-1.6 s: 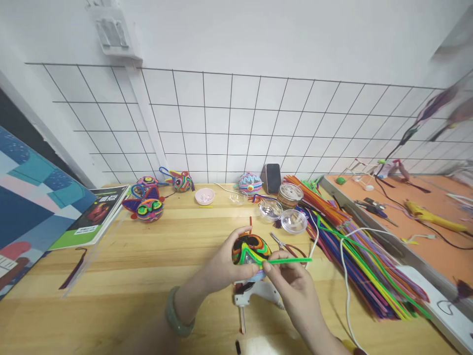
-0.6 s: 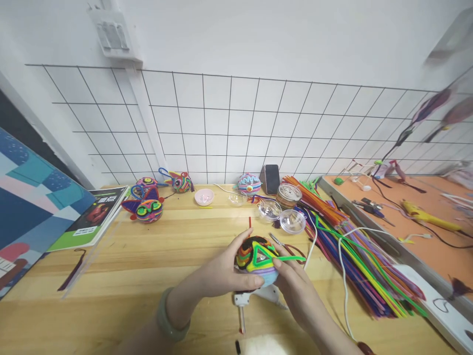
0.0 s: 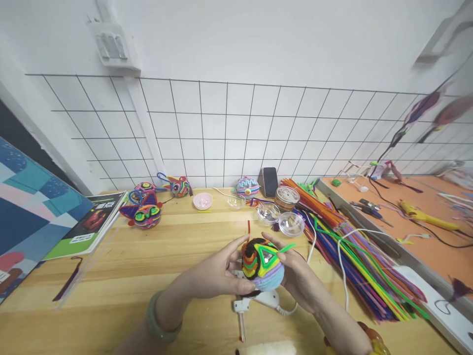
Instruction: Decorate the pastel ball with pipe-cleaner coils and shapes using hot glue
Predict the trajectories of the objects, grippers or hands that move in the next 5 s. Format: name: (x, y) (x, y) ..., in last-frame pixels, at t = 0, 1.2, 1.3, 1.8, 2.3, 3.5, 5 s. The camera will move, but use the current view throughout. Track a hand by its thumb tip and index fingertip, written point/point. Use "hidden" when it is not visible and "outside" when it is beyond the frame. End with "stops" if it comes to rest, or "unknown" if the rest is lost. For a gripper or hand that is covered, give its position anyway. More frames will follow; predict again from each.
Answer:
pastel ball with colorful pipe-cleaner coils: (262, 264) (266, 315) (268, 320) (272, 300) (238, 273) (236, 275) (232, 272)
green pipe cleaner: (283, 250) (295, 298) (297, 299) (295, 280) (251, 246) (241, 248) (210, 259)
left hand: (257, 290)/(258, 237) (244, 317)/(235, 290) (250, 322)/(243, 293) (264, 296)/(256, 273) (230, 269)/(224, 256) (235, 279)/(231, 253) (226, 268)/(221, 256)
right hand: (276, 250)/(265, 230) (281, 322)/(266, 260) (287, 325)/(267, 261) (287, 296)/(265, 246) (240, 270)/(232, 228) (232, 270)/(225, 233) (234, 279)/(221, 247)

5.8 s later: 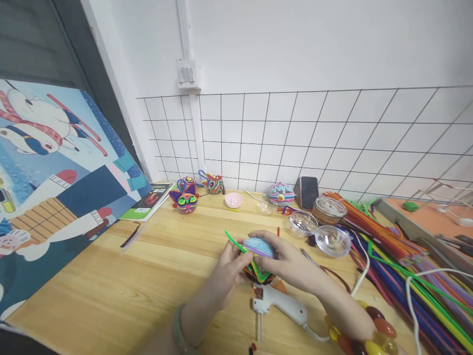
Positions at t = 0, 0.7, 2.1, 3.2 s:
pastel ball with colorful pipe-cleaner coils: (258, 260) (261, 259) (232, 237) (218, 230)
green pipe cleaner: (236, 244) (234, 243) (206, 236) (194, 236)
left hand: (253, 251)/(249, 245) (251, 250)/(246, 242) (220, 228)/(225, 225) (210, 224)/(215, 221)
right hand: (259, 261)/(249, 239) (262, 261)/(251, 235) (309, 212)/(316, 243) (281, 251)/(282, 244)

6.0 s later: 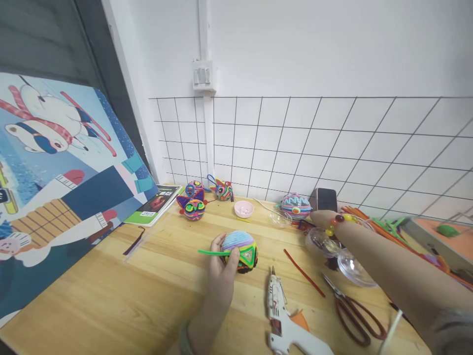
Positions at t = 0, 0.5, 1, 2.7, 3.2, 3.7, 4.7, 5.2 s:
pastel ball with colorful pipe-cleaner coils: (239, 252) (239, 252) (237, 252) (236, 248) (238, 249) (239, 254) (248, 261) (260, 271)
green pipe cleaner: (214, 253) (214, 252) (213, 251) (210, 249) (212, 250) (214, 250) (221, 251) (231, 256)
long purple pipe cleaner: hidden hidden hidden hidden hidden hidden (395, 346) outside
left hand: (234, 245)/(226, 235) (234, 243)/(228, 236) (232, 243)/(229, 238) (227, 240)/(233, 238) (228, 241)/(235, 239) (234, 243)/(233, 240) (243, 248)/(245, 246) (252, 256)/(252, 248)

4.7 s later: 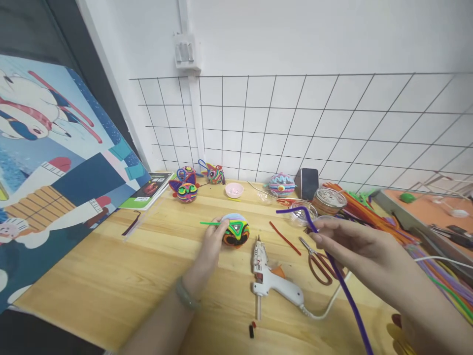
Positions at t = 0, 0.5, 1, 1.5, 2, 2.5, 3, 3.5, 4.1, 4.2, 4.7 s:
pastel ball with colorful pipe-cleaner coils: (234, 230) (244, 236) (244, 236) (241, 233) (242, 234) (252, 243) (256, 246) (256, 246) (227, 226) (230, 232) (229, 231)
green pipe cleaner: (211, 224) (219, 226) (220, 226) (217, 225) (218, 225) (228, 232) (228, 234) (230, 234) (206, 219) (214, 221) (217, 215)
long purple pipe cleaner: (338, 273) (330, 282) (321, 281) (353, 274) (298, 226) (333, 260) (333, 260) (333, 260) (333, 260) (333, 260) (337, 274)
red-handled scissors: (317, 260) (317, 260) (317, 260) (317, 260) (317, 260) (317, 260) (317, 260) (317, 260) (321, 265) (320, 265) (312, 252)
left hand: (230, 220)/(232, 219) (237, 225)/(238, 220) (238, 225)/(239, 219) (235, 223)/(236, 217) (237, 224)/(236, 218) (250, 236)/(248, 223) (249, 235)/(252, 226) (252, 239)/(250, 224) (226, 218)/(223, 212) (233, 225)/(227, 217) (231, 224)/(227, 218)
right hand: (315, 239)/(308, 233) (299, 245)/(296, 250) (291, 242)/(287, 246) (310, 225)/(308, 229) (310, 230)/(301, 227) (263, 245)/(259, 225) (262, 243)/(259, 229) (265, 241)/(259, 227) (313, 253)/(313, 256) (310, 260)/(313, 258) (309, 259)/(306, 251)

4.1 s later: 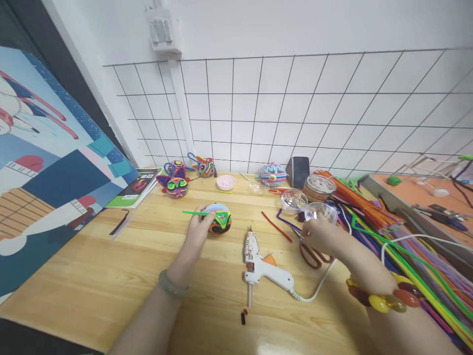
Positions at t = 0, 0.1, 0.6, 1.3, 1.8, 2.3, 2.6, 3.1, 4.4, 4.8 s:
pastel ball with colorful pipe-cleaner coils: (217, 219) (220, 225) (220, 223) (221, 222) (225, 220) (225, 220) (226, 221) (226, 221) (242, 244) (240, 244)
green pipe cleaner: (195, 213) (204, 215) (206, 209) (218, 205) (221, 205) (221, 204) (222, 205) (224, 205) (244, 220) (244, 221)
long purple pipe cleaner: (293, 227) (293, 227) (324, 257) (295, 237) (298, 239) (292, 277) stops
red-handled scissors: (310, 250) (310, 250) (301, 239) (310, 216) (312, 219) (314, 232) (310, 238) (316, 239) (272, 253) (271, 254)
left hand: (216, 211)/(213, 205) (223, 217)/(217, 210) (221, 217)/(217, 211) (228, 223)/(222, 208) (220, 213)/(221, 208) (220, 212)/(224, 211) (220, 211)/(224, 211) (218, 209)/(226, 210) (240, 237)/(243, 220) (239, 235)/(244, 220)
right hand: (303, 239)/(303, 242) (300, 246)/(303, 244) (300, 245)/(296, 238) (301, 209)/(303, 218) (299, 215)/(304, 219) (298, 232)/(299, 235) (302, 249)/(313, 248) (300, 243)/(311, 246) (268, 255)/(258, 242) (268, 251)/(258, 240)

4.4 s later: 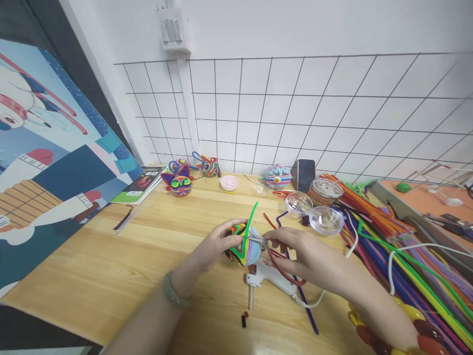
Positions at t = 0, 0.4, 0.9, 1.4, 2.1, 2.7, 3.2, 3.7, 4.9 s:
pastel ball with colorful pipe-cleaner coils: (245, 245) (243, 245) (242, 245) (242, 249) (238, 246) (205, 223) (202, 219) (207, 218) (218, 214)
green pipe cleaner: (251, 220) (251, 221) (250, 219) (255, 223) (258, 224) (220, 197) (235, 210) stops
red-handled scissors: (278, 255) (277, 255) (275, 253) (272, 253) (266, 249) (229, 213) (233, 198) (251, 214) (252, 211)
left hand: (243, 238)/(247, 221) (242, 236)/(248, 221) (252, 252)/(247, 222) (251, 257)/(252, 229) (246, 254)/(247, 227) (210, 220)/(210, 208) (205, 218)/(204, 203) (214, 225)/(209, 203) (208, 205)/(214, 201)
right hand: (272, 258)/(262, 244) (271, 253)/(262, 242) (274, 249)/(263, 241) (268, 252)/(264, 246) (265, 246)/(259, 247) (229, 212)/(231, 217) (228, 204)/(228, 200) (243, 208)/(242, 206) (274, 206)/(270, 197)

